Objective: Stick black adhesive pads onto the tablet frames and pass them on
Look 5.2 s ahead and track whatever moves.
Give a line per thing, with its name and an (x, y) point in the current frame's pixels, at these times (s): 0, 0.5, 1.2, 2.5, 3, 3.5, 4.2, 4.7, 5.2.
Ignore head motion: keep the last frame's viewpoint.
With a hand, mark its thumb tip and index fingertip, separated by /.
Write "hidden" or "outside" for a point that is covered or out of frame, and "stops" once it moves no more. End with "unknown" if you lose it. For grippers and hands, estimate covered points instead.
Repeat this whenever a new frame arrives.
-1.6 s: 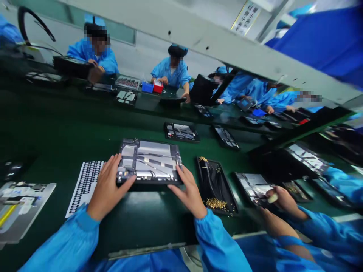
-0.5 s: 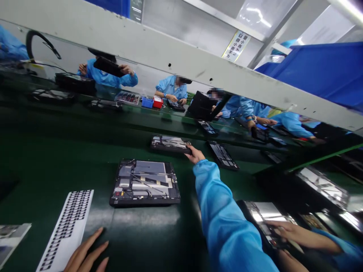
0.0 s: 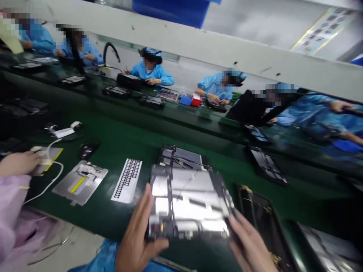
black tablet frame with silver panels: (190, 204) (178, 222) (176, 210) (177, 209) (177, 208) (177, 208) (178, 208) (179, 211) (177, 207)
left hand: (165, 244)/(152, 200) (152, 231)/(149, 207) (127, 202)/(127, 186) (161, 234)/(162, 231) (161, 233)/(163, 234) (165, 235)/(168, 236) (166, 234)/(169, 235) (161, 235)/(163, 225) (126, 190)/(129, 174)
right hand: (229, 214)/(223, 207) (207, 246)/(212, 234) (130, 187)/(129, 188) (171, 240)/(169, 237) (170, 238)/(168, 236) (176, 242)/(173, 237) (175, 240)/(172, 237) (170, 254)/(166, 236) (132, 189)/(134, 189)

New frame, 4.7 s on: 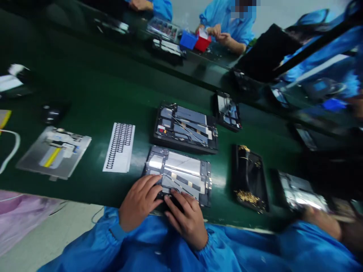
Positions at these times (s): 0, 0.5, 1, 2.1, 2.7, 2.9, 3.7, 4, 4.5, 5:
black tablet frame with silver panels: (178, 175) (177, 173) (177, 173) (175, 172) (174, 171) (175, 172) (174, 171) (177, 175) (191, 145) (184, 124)
left hand: (160, 198)/(161, 190) (115, 160)/(115, 142) (117, 159)/(115, 140) (188, 200)/(189, 198) (191, 200)/(195, 201) (192, 200)/(195, 201) (193, 201)/(195, 200) (164, 188)/(153, 162) (165, 156)/(160, 128) (147, 79)/(147, 81)
right hand: (169, 212)/(165, 200) (122, 158)/(124, 158) (121, 146)/(122, 149) (197, 203)/(195, 201) (203, 205)/(201, 201) (202, 204)/(200, 201) (200, 212)/(200, 201) (194, 204)/(204, 188) (217, 177)/(233, 163) (226, 101)/(219, 102)

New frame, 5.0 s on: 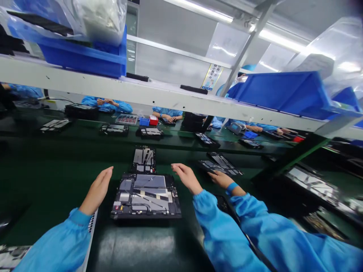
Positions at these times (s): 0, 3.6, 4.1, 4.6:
black tablet frame with silver panels: (225, 162) (175, 159) (165, 174) outside
right hand: (172, 168)/(170, 168) (189, 156)/(190, 157) (186, 183)/(186, 178) outside

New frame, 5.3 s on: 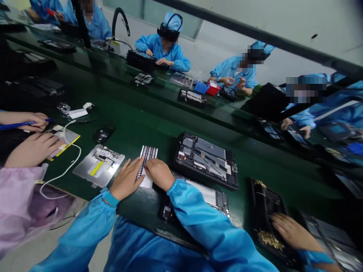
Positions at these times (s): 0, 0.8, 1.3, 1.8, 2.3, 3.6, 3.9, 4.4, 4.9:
left hand: (143, 175)/(145, 158) (170, 204)/(175, 197) (186, 222)/(188, 218) (187, 222)/(190, 220) (190, 222)/(192, 223) (144, 179)/(146, 162) (144, 182)/(145, 164) (145, 180)/(147, 163) (200, 228)/(204, 226)
right hand: (147, 168)/(146, 168) (210, 234)/(207, 233) (194, 227)/(191, 225) (194, 226)/(190, 223) (200, 231)/(197, 226) (167, 195)/(164, 192) (149, 169)/(149, 170) (177, 181)/(175, 184) (229, 239)/(224, 236)

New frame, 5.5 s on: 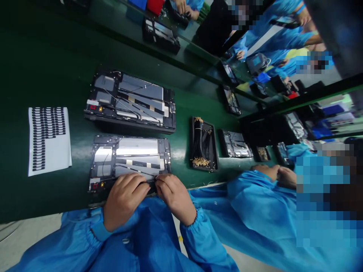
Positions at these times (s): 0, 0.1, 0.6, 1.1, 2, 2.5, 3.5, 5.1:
black tablet frame with silver panels: (130, 165) (130, 164) (131, 163) (131, 163) (132, 163) (132, 164) (129, 92) (101, 85)
left hand: (148, 189)/(149, 188) (148, 189)/(150, 188) (152, 186)/(154, 186) (152, 184)/(155, 185) (126, 181)/(130, 176) (115, 186)/(109, 164) (97, 116)/(58, 69) unknown
right hand: (157, 187)/(152, 185) (157, 187)/(152, 184) (163, 186)/(158, 183) (161, 184)/(158, 183) (156, 193)/(153, 183) (160, 191)/(159, 181) (155, 132)/(178, 108) (142, 129)/(155, 106)

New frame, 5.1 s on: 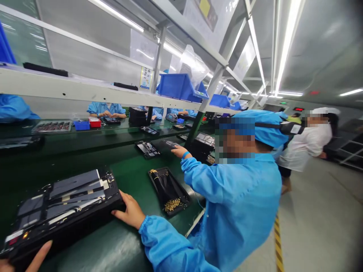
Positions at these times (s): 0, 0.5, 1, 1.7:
black tablet frame with silver panels: (65, 204) (65, 206) (79, 204) (77, 206)
right hand: (112, 216)/(115, 190) (111, 213)/(112, 194) (114, 214)/(113, 203) (119, 208)/(121, 190)

